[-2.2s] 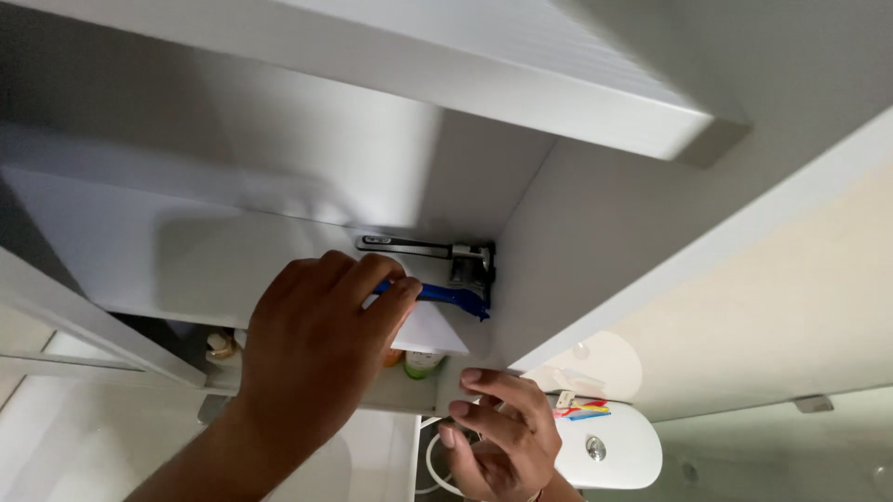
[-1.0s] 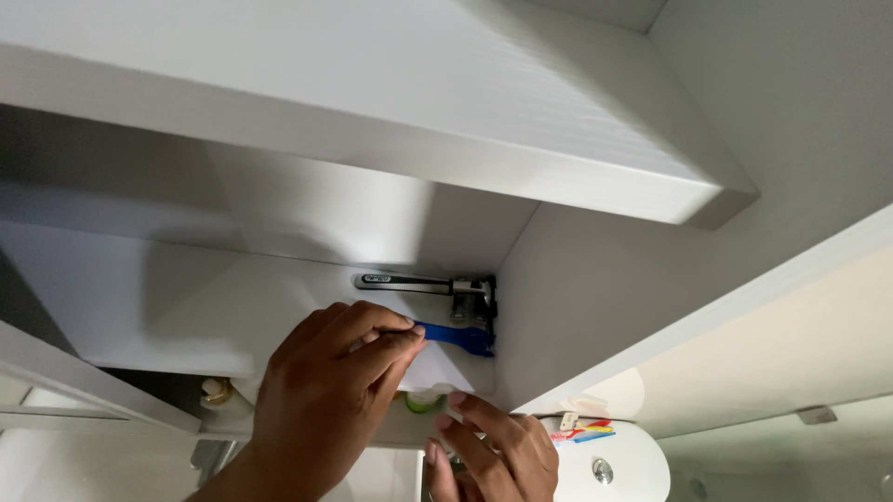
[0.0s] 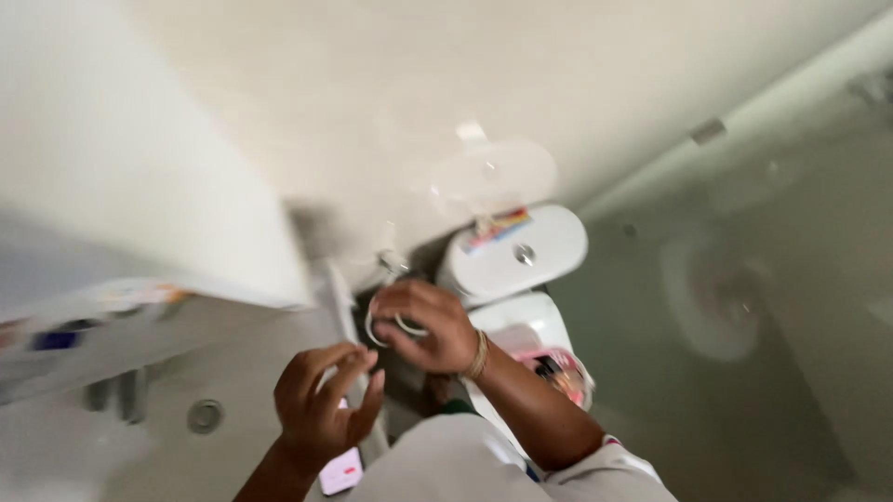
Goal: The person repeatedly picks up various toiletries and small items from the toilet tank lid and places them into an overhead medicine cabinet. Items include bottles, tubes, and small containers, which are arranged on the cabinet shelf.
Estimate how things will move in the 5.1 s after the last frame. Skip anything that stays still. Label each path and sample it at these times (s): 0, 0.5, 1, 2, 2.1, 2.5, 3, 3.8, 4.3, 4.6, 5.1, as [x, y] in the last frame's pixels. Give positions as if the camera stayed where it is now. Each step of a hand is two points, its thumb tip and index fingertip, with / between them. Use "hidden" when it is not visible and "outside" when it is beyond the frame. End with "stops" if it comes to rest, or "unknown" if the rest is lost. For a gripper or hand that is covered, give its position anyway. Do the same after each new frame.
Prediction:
yellow razor with cardboard tag: [498, 224] [498, 224] [492, 224] [428, 308] [400, 334] [252, 424] outside outside outside outside outside
left hand: [376, 375]/[368, 360] [459, 372]/[457, 350] [451, 385]/[443, 368] [428, 355]/[407, 330] [406, 366]/[385, 343] [226, 441]/[224, 413] outside outside outside outside [326, 404]/[318, 376]
right hand: [382, 326]/[378, 315] [498, 259]/[499, 249] [502, 232]/[491, 220] [415, 326]/[427, 315] [383, 358]/[399, 340] [225, 460]/[245, 425] [47, 474]/[53, 440] [77, 392]/[76, 360] [67, 397]/[75, 364] [35, 406]/[51, 364] [334, 320]/[333, 308]

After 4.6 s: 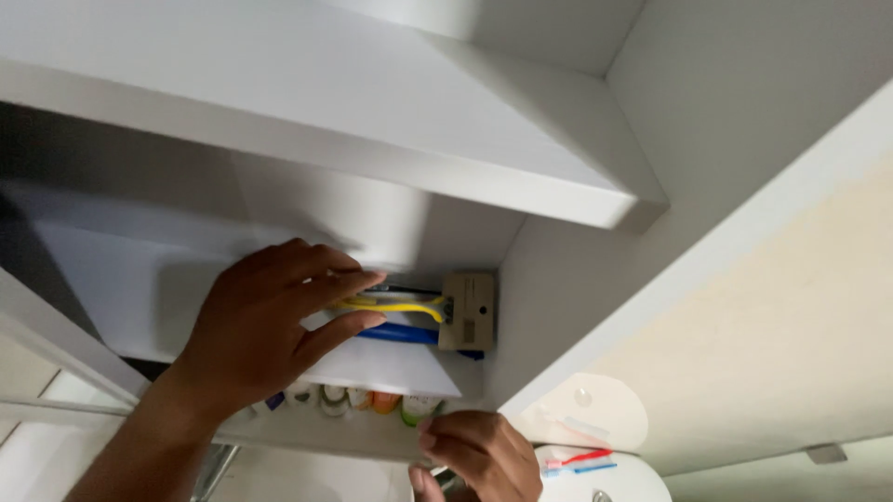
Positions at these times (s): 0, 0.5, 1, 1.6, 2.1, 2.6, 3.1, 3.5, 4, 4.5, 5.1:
light blue toothbrush: [582, 469] [582, 469] [582, 469] [581, 474] [575, 488] outside [377, 408] [381, 365] [387, 362] [384, 354] [384, 354]
left hand: [378, 318]/[379, 278] outside outside outside outside outside [337, 405]/[344, 399] [352, 366]/[363, 350] [373, 362]/[373, 354] [398, 417]/[382, 398] outside
right hand: [410, 466]/[425, 441] [521, 491]/[518, 480] [576, 487]/[575, 477] [572, 490]/[565, 478] [573, 489]/[570, 483] outside outside/[448, 494] outside/[442, 497] [434, 489]/[443, 466] [440, 491]/[447, 468] [533, 477]/[530, 472]

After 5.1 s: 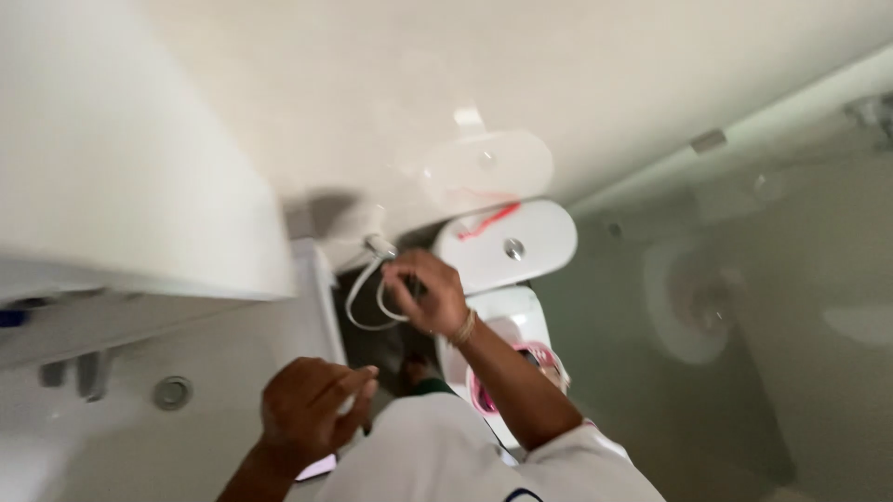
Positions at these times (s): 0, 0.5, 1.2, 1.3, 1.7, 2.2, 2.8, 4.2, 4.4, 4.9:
red toothbrush: [488, 220] [493, 220] [462, 249] [453, 257] [377, 387] outside outside outside hidden hidden
left hand: [371, 383]/[373, 374] [435, 363]/[435, 364] [431, 367]/[430, 358] [421, 363]/[419, 352] [359, 392]/[357, 372] outside outside outside/[13, 466] [201, 441]/[200, 433] [336, 427]/[276, 424]
right hand: [392, 277]/[388, 274] [480, 247]/[470, 230] [469, 253]/[460, 247] [462, 263]/[455, 253] [388, 378]/[369, 396] [129, 495]/[60, 482] outside [139, 413]/[131, 400] [242, 389]/[228, 380] [356, 411]/[348, 396]

